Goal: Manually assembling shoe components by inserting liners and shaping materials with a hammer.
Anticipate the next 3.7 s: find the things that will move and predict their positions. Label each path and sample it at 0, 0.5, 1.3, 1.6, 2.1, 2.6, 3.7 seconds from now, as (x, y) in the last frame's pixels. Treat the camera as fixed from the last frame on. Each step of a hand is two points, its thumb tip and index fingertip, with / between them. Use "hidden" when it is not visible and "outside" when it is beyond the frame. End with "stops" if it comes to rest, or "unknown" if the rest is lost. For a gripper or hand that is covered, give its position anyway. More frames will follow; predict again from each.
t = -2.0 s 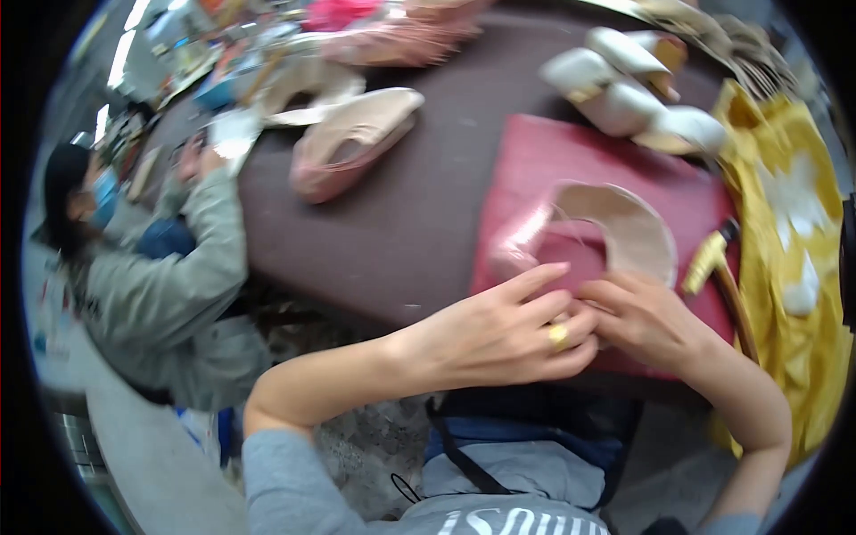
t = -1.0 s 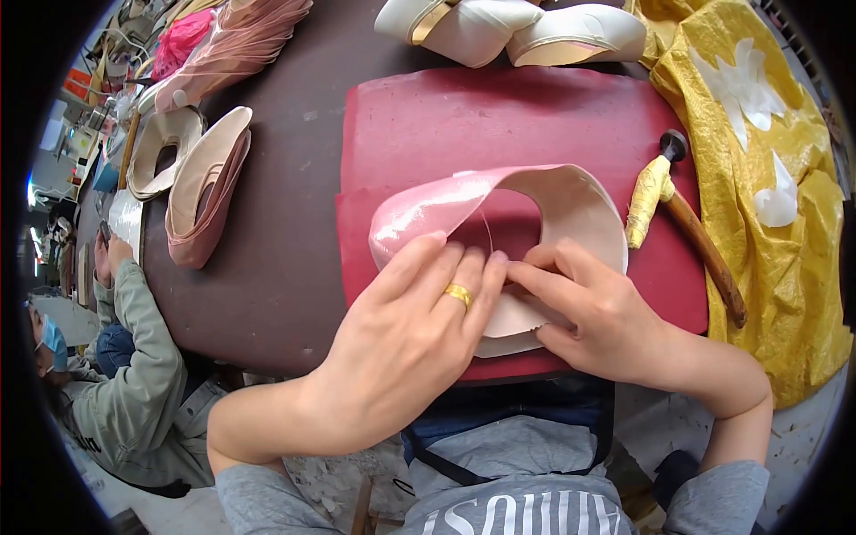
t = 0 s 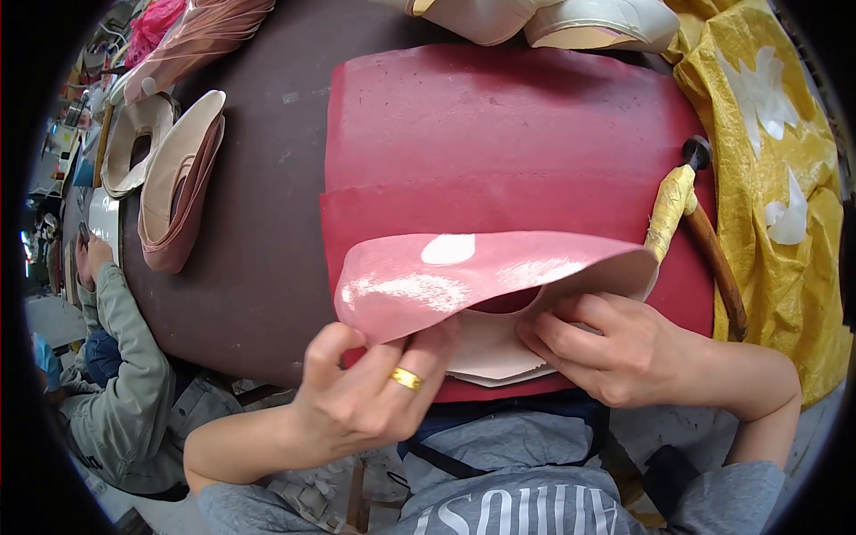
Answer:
glossy pink shoe upper with beige lining: (488, 284) (478, 312) (483, 287) (485, 280) (515, 259) (527, 245) (495, 258)
left hand: (414, 339)/(437, 319) (363, 348)/(383, 326) (394, 354)/(424, 336) (412, 358)/(434, 340) (495, 335)/(504, 321) (540, 330)/(542, 301) (472, 378)/(487, 346)
right hand: (573, 350)/(543, 332) (577, 360)/(553, 337) (519, 385)/(507, 318) (566, 356)/(560, 305) (561, 357)/(554, 326) (595, 326)/(596, 297) (555, 367)/(541, 306)

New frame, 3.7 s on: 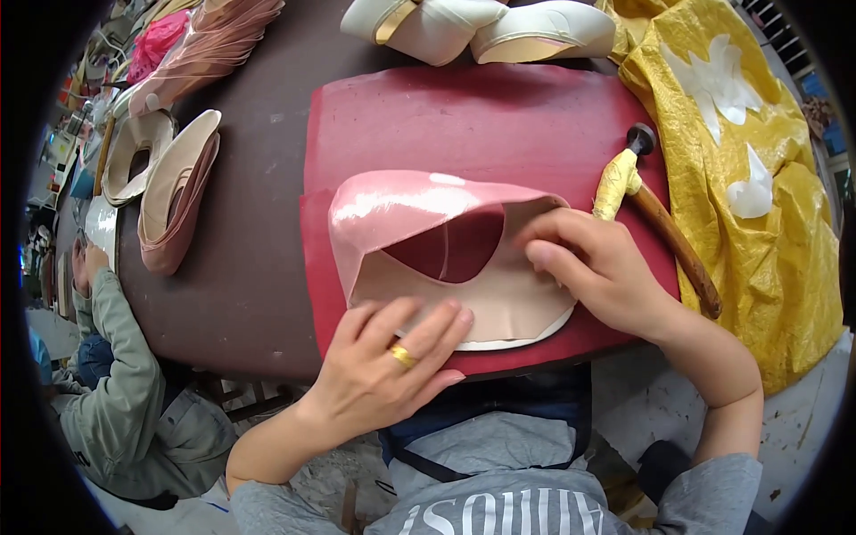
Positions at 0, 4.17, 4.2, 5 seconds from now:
glossy pink shoe upper with beige lining: (455, 247) (400, 186) (401, 185) (446, 179)
left hand: (440, 361)/(452, 329) (420, 314)/(441, 280) (422, 310)/(445, 275) (193, 285)/(153, 256)
right hand: (516, 345)/(500, 290) (518, 284)/(497, 264) (518, 287)/(496, 266) (501, 314)/(476, 301)

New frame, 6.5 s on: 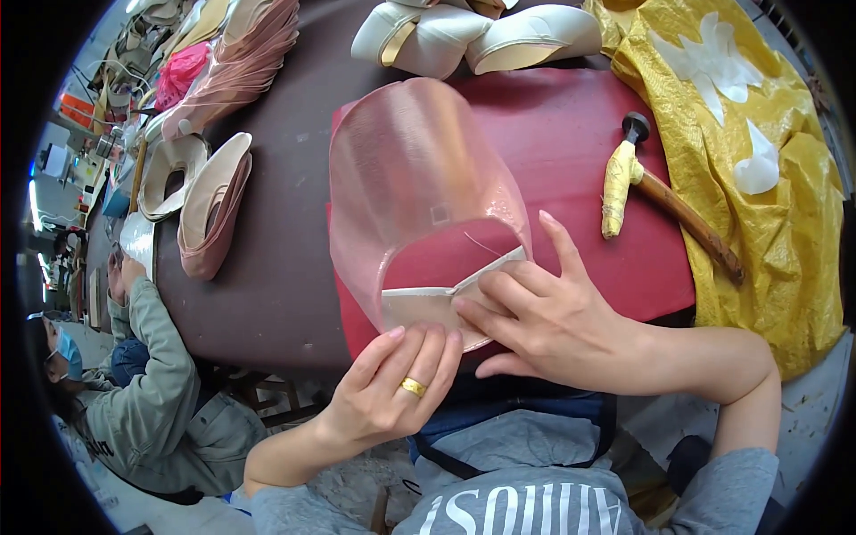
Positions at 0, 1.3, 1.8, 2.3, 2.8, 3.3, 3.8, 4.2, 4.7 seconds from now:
glossy pink shoe upper with beige lining: (428, 207) (469, 273) (443, 297) (404, 303) (412, 281) (440, 269) (475, 285) (491, 293) (473, 316)
hammer with yellow-wrapped head: (647, 187) (647, 187) (656, 166) (464, 243) (480, 206) (562, 204) (606, 242) (622, 373) (588, 271)
left hand: (432, 358)/(449, 337) (422, 360)/(401, 321) (339, 389)/(336, 252) (329, 389)/(307, 245) (359, 391)/(319, 238) (434, 391)/(373, 259) (471, 386)/(488, 386) (476, 398)/(494, 400) (483, 377)/(512, 368)
right hand: (480, 368)/(462, 310) (569, 335)/(548, 305) (632, 195)/(619, 155) (463, 302)/(419, 265) (473, 236)/(446, 199) (546, 230)/(531, 197) (594, 297)/(583, 274) (563, 355)/(538, 327) (602, 312)/(592, 274)

